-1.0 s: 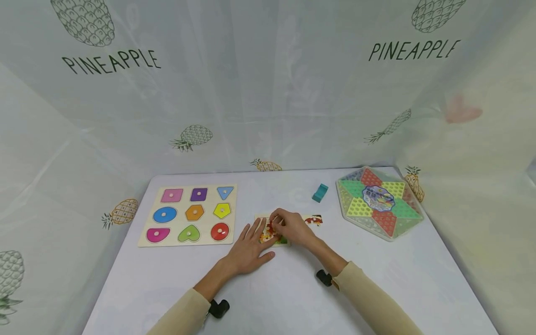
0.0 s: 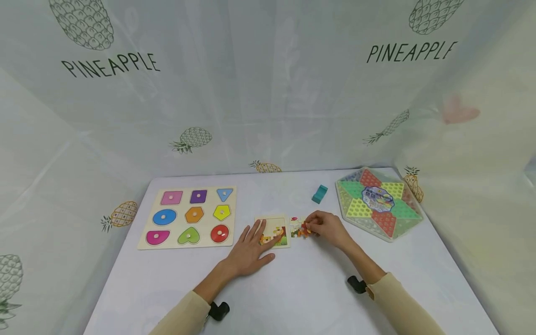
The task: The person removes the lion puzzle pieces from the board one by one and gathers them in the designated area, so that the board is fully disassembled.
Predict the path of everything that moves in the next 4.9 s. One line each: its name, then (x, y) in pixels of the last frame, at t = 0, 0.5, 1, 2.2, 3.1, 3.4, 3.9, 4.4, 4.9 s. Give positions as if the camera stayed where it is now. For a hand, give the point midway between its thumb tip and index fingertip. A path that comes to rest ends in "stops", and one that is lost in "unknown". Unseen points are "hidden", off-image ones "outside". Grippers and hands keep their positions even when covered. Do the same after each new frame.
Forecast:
right hand: (309, 227) (312, 231) (312, 231) (311, 231) (312, 232) (312, 232) (293, 230) (283, 232) (284, 234)

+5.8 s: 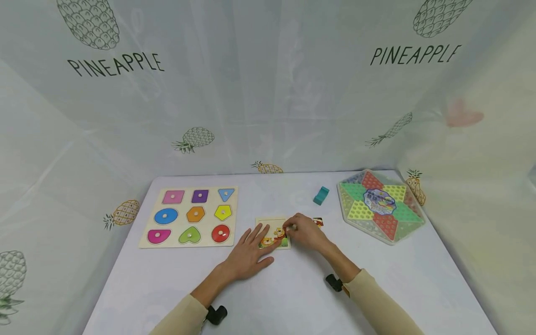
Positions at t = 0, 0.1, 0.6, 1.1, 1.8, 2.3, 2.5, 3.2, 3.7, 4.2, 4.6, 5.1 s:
cream and red edge jigsaw piece: (281, 233) (281, 233) (283, 234) (298, 232) (318, 232) stops
right hand: (286, 233) (287, 233) (285, 235) (302, 232) (326, 232) (325, 232) (325, 232) (325, 233) (326, 233) (326, 232) (325, 236) (325, 237)

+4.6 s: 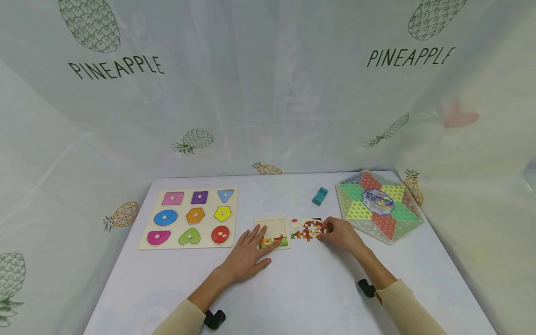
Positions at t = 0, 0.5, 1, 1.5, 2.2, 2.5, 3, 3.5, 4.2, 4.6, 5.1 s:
green and orange corner jigsaw piece: (264, 243) (264, 243) (264, 243) (264, 243) (263, 242) (263, 242) (263, 242) (262, 243) (262, 244) (271, 242) (295, 243)
right hand: (324, 236) (324, 237) (312, 229) (270, 238) (267, 239) (267, 239) (267, 239) (264, 241) (263, 244) (271, 239) (297, 240)

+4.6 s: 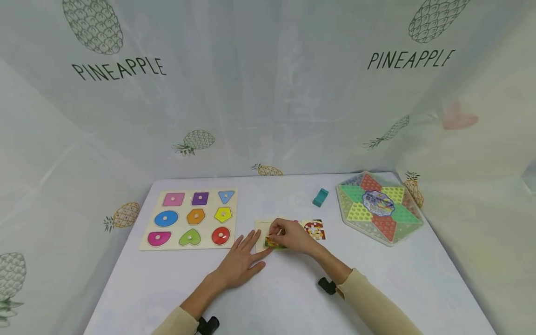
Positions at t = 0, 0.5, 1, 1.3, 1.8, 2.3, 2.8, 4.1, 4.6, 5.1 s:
green and orange corner jigsaw piece: (271, 243) (296, 245) stops
right hand: (271, 240) (297, 241) (300, 245) (299, 245) (299, 245) (299, 246) (298, 248) (288, 243) (274, 240) (274, 243)

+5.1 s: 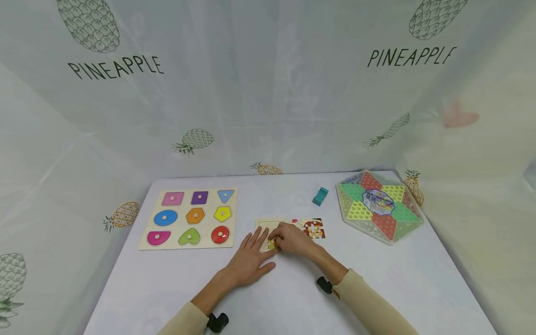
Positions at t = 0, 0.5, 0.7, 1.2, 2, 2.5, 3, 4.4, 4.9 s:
yellow and green edge jigsaw piece: (272, 244) (272, 244) (272, 244) (272, 244) (276, 240) (301, 241) (309, 246) stops
right hand: (274, 242) (273, 243) (273, 243) (273, 243) (277, 239) (303, 240) (313, 245) stops

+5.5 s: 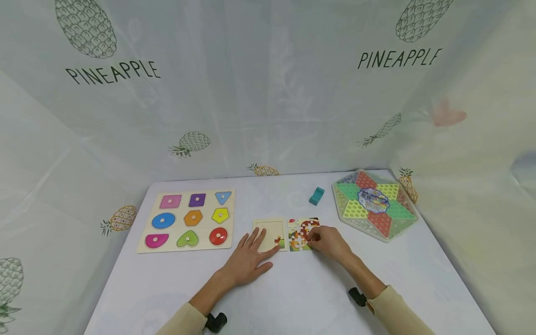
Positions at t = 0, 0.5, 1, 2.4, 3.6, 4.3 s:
green corner jigsaw piece with red patch: (280, 243) (280, 243) (280, 243) (279, 243) (310, 240) (319, 244)
right hand: (311, 247) (311, 247) (303, 242) (278, 243) (309, 237) (322, 240)

